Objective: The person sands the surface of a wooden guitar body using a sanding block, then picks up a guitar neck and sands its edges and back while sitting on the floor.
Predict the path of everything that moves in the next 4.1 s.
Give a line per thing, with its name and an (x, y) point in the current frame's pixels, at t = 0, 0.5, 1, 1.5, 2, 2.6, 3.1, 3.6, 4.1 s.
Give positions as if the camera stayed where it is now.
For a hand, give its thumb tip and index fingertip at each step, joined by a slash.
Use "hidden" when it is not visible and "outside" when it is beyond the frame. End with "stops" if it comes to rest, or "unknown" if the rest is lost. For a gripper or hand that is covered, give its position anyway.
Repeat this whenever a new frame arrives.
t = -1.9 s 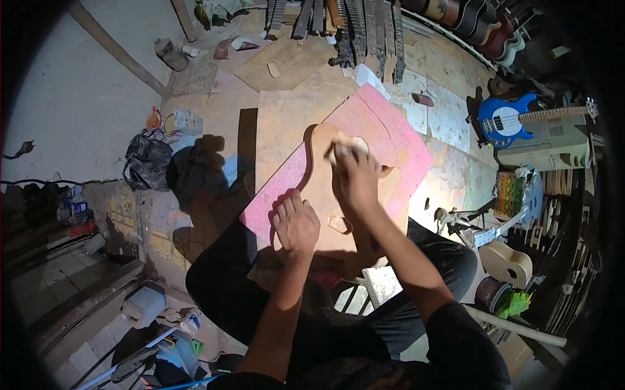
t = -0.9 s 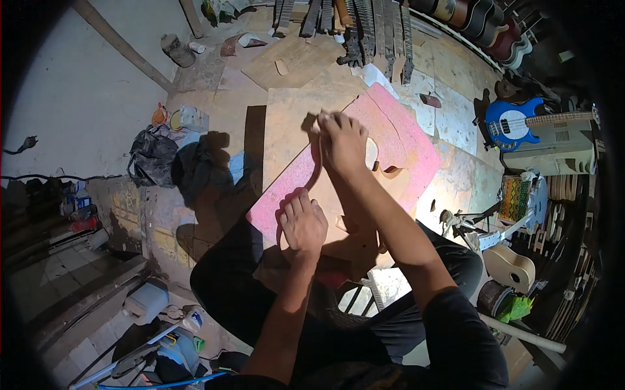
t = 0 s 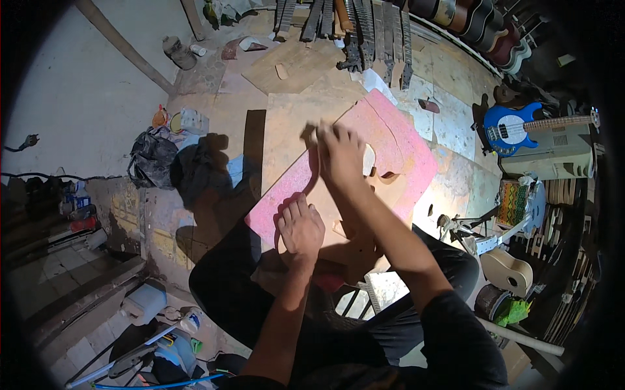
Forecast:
sanding block: (326, 136) (338, 168) (340, 133) (342, 132) (349, 163) (343, 127) (342, 153) (345, 167) (358, 135)
right hand: (321, 143)/(320, 125) (336, 179)/(333, 161) (338, 142)/(339, 125) (343, 141)/(341, 124) (346, 174)/(345, 156) (342, 137)/(342, 120) (340, 165)/(341, 145) (343, 179)/(344, 161) (355, 143)/(361, 125)

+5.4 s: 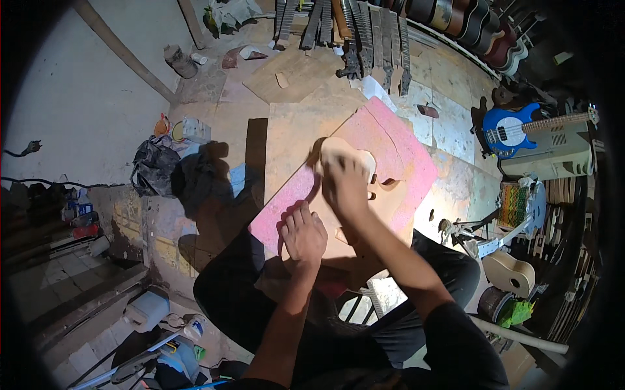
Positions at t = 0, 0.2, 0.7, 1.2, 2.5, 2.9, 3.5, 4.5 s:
sanding block: (332, 167) (330, 171) (343, 127) (414, 221) (439, 214) (433, 217) (416, 199) (403, 223)
left hand: (314, 214)/(302, 202) (315, 214)/(304, 202) (315, 214)/(304, 201) (344, 213)/(335, 182) (384, 221)/(374, 189) (395, 221)/(386, 189) (344, 223)/(318, 198) (335, 170)/(312, 170)
right hand: (327, 174)/(325, 157) (326, 181)/(324, 166) (343, 134)/(342, 119) (431, 209)/(408, 198) (455, 203)/(438, 196) (447, 205)/(431, 199) (428, 186)/(416, 183) (418, 210)/(409, 207)

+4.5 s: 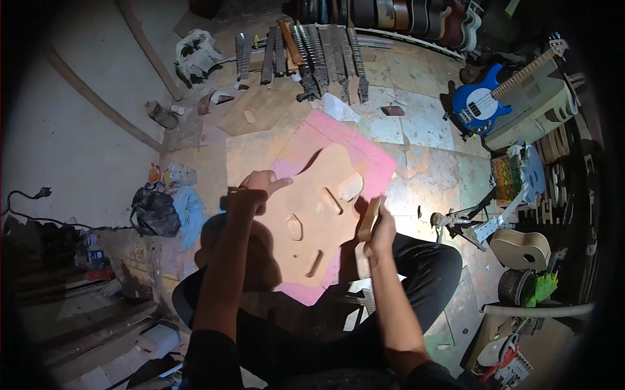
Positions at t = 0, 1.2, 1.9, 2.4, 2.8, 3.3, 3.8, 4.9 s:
sanding block: (369, 220) (335, 205) (344, 227) (310, 201) (305, 193) (302, 211) (305, 234) (313, 242)
left hand: (290, 183)/(272, 187) (304, 199)/(287, 174) (304, 199)/(288, 175) (274, 206)/(260, 188) stops
right hand: (381, 204)/(373, 204) (339, 213)/(336, 199) (344, 238)/(339, 222) (313, 210)/(308, 195) (308, 204)/(302, 187) (307, 221)/(302, 202) (309, 245)/(298, 229) (314, 254)/(314, 233)

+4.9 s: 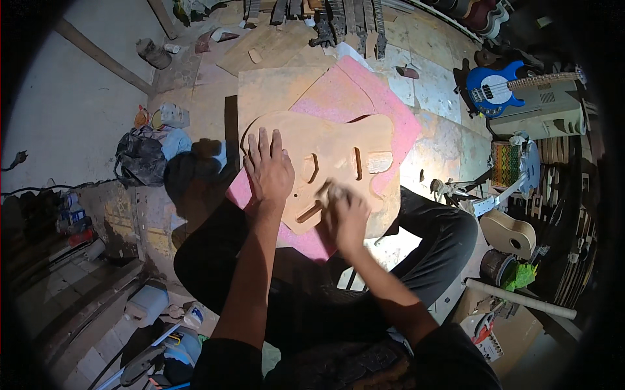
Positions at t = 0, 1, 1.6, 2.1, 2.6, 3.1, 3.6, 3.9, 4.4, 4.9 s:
unfinished wooden guitar body: (317, 167) (316, 163) (322, 155) stops
sanding block: (331, 195) (356, 189) (396, 169) (326, 205) (355, 167) (333, 201) (321, 196) (318, 194) (351, 165) (383, 165)
left hand: (282, 153)/(274, 131) (272, 165)/(251, 159) (295, 191)/(271, 186) (298, 176)/(287, 139) (307, 181)/(288, 138) unknown
right hand: (330, 209)/(334, 185) (353, 202)/(358, 184) (395, 158)/(400, 157) (326, 218)/(321, 203) (349, 185)/(351, 167) (334, 210)/(334, 194) (322, 208)/(320, 195) (319, 207)/(316, 191) (347, 177)/(350, 160) (380, 172)/(388, 157)

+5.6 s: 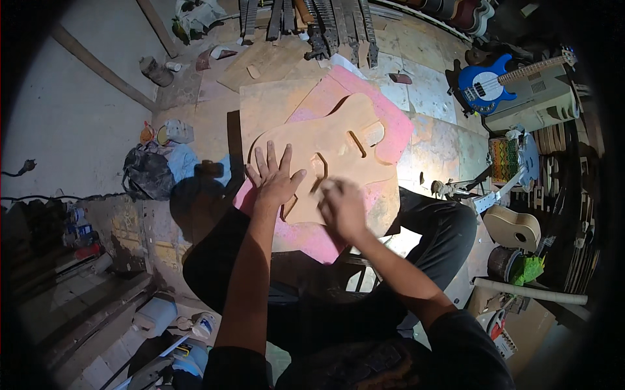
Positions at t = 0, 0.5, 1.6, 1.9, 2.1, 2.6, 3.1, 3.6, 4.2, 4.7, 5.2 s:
sanding block: (327, 190) (336, 177) (380, 163) (342, 196) (381, 169) (346, 195) (347, 181) (379, 145) (350, 173) (361, 131) (362, 108)
right hand: (325, 202)/(324, 188) (331, 188)/(334, 173) (378, 167)/(384, 159) (341, 209)/(339, 190) (376, 174)/(384, 162) (345, 206)/(348, 193) (349, 191)/(351, 174) (371, 160)/(375, 145) (351, 183)/(349, 165) (363, 145)/(362, 130) (361, 116)/(361, 103)

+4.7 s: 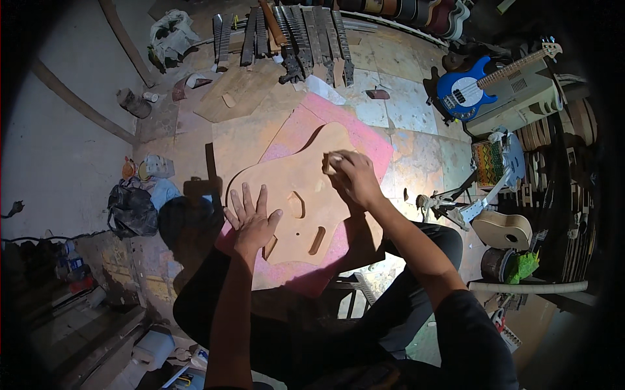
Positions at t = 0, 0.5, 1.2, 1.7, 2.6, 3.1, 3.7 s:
sanding block: (334, 164) (334, 138) (345, 132) (330, 134) (285, 166) (286, 168) (257, 170)
right hand: (338, 178)/(334, 163) (334, 147)/(332, 133) (345, 138)/(346, 122) (326, 138)/(327, 124) (287, 177)/(283, 162) (288, 180)/(285, 160) (254, 178)/(253, 163)

